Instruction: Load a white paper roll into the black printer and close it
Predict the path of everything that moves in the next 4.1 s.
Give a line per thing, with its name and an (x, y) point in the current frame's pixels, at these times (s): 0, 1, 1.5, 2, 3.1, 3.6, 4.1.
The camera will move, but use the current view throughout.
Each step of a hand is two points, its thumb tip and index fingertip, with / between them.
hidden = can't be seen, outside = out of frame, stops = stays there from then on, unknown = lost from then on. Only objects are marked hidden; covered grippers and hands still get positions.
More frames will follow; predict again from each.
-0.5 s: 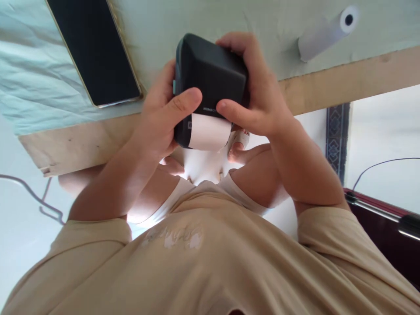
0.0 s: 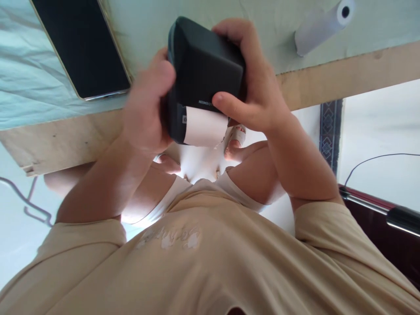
black portable printer: (205, 79) (200, 82) (200, 72) (205, 92) (206, 89) stops
white paper roll with wide black core: (205, 126) (203, 89) (210, 91) outside (278, 28) stops
white paper roll with narrow core: (324, 29) (324, 29) (324, 29) (324, 29) (324, 29) (346, 21) (374, 11)
left hand: (186, 67)/(202, 70) (197, 77)/(195, 54) (201, 77)/(201, 57) (202, 76)/(199, 59) (202, 71)/(199, 63) (200, 74)/(198, 63) (197, 70)/(202, 65)
right hand: (211, 101)/(206, 42) outside/(288, 28) (211, 93)/(208, 80) outside unknown

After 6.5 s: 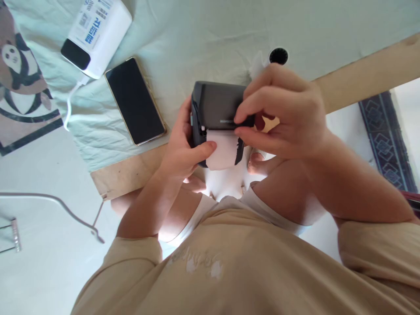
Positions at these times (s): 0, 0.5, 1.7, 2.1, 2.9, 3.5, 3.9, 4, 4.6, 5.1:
black portable printer: (219, 118) (220, 121) (217, 117) (222, 109) (220, 121) stops
white paper roll with narrow core: (222, 147) (219, 159) (214, 151) (223, 124) outside (320, 39) (335, 28) stops
left hand: (225, 140)/(205, 102) (212, 124)/(208, 109) (189, 102)/(203, 109) (203, 109)/(208, 98) stops
right hand: (239, 128)/(235, 125) (223, 145)/(217, 87) (223, 145)/(214, 90) (265, 67)/(268, 79) outside/(348, 15) (305, 66)/(332, 3) (263, 82)/(257, 52) (265, 77)/(255, 57) (280, 70)/(275, 54) (280, 61)/(275, 38)

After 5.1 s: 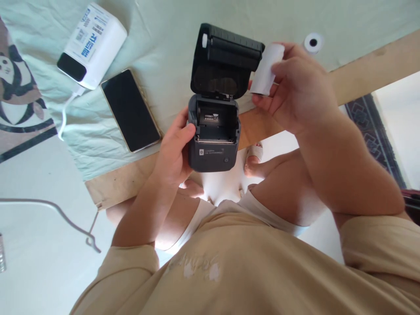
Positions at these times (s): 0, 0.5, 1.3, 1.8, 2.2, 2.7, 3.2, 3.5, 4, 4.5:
black portable printer: (215, 129) (213, 130) (208, 127) (212, 121) (213, 116) (212, 125) (213, 127) stops
white paper roll with wide black core: (266, 70) (250, 88) (214, 129) (217, 135) (218, 136) (218, 155) (215, 163) (215, 162) stops
left hand: (195, 116)/(205, 111) (198, 119)/(201, 110) (200, 125)/(200, 109) (215, 143)/(201, 111) (213, 156)/(191, 98) (215, 154)/(192, 99) (206, 135)/(202, 112) (206, 134)/(204, 116) (205, 138)/(202, 118) (192, 120)/(202, 115)

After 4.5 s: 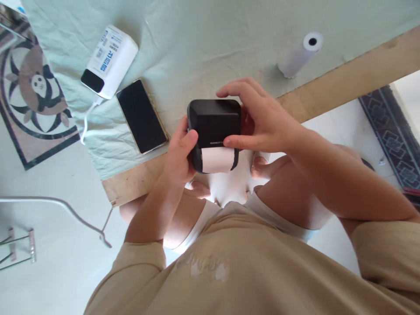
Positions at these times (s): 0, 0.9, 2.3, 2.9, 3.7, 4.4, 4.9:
white paper roll with wide black core: (217, 159) (214, 155) (291, 48) (252, 80) stops
white paper roll with narrow core: (300, 55) (300, 55) (300, 55) (300, 55) (273, 80) (240, 111) (218, 118)
left hand: (194, 123)/(205, 118) (182, 114)/(198, 113) (202, 122)/(200, 109) stops
right hand: (221, 145)/(213, 100) (217, 144)/(210, 89) (289, 40)/(280, 46) (298, 63)/(304, 29) unknown

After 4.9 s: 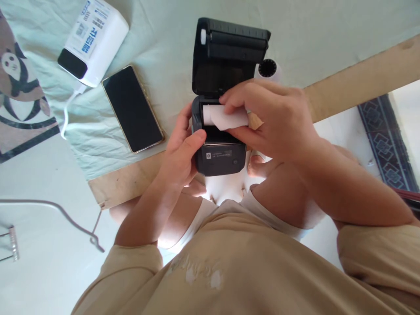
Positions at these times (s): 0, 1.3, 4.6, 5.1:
black portable printer: (219, 133) (221, 120) (207, 116) (214, 124)
white paper roll with narrow core: (223, 116) (226, 141) (212, 130) (242, 101)
left hand: (206, 122)/(203, 104) (229, 153)/(198, 92) (200, 117)/(208, 116) (204, 124)/(211, 116)
right hand: (236, 121)/(229, 119) (267, 83)/(247, 48) (223, 117)/(212, 105) (244, 131)/(247, 99)

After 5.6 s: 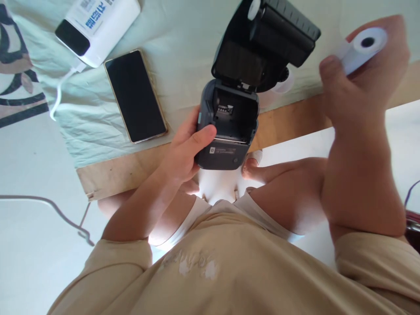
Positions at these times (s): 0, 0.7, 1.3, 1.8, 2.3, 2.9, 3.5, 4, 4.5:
black portable printer: (228, 121) (228, 122) (219, 115) (220, 114) (222, 115) (223, 121) (224, 109) (222, 106) (225, 108)
white paper roll with wide black core: (282, 81) (279, 88) (287, 84) (279, 90) hidden (238, 105) (231, 127) (228, 128) (230, 139)
white paper roll with narrow core: (301, 78) (333, 59) stops
left hand: (219, 118)/(222, 112) (218, 113)/(221, 111) (203, 105)/(215, 112) (204, 106)/(217, 111) (212, 108)/(216, 111) (213, 116)/(218, 106) (219, 124)/(216, 115) (225, 134)/(214, 114) (222, 133)/(211, 113)

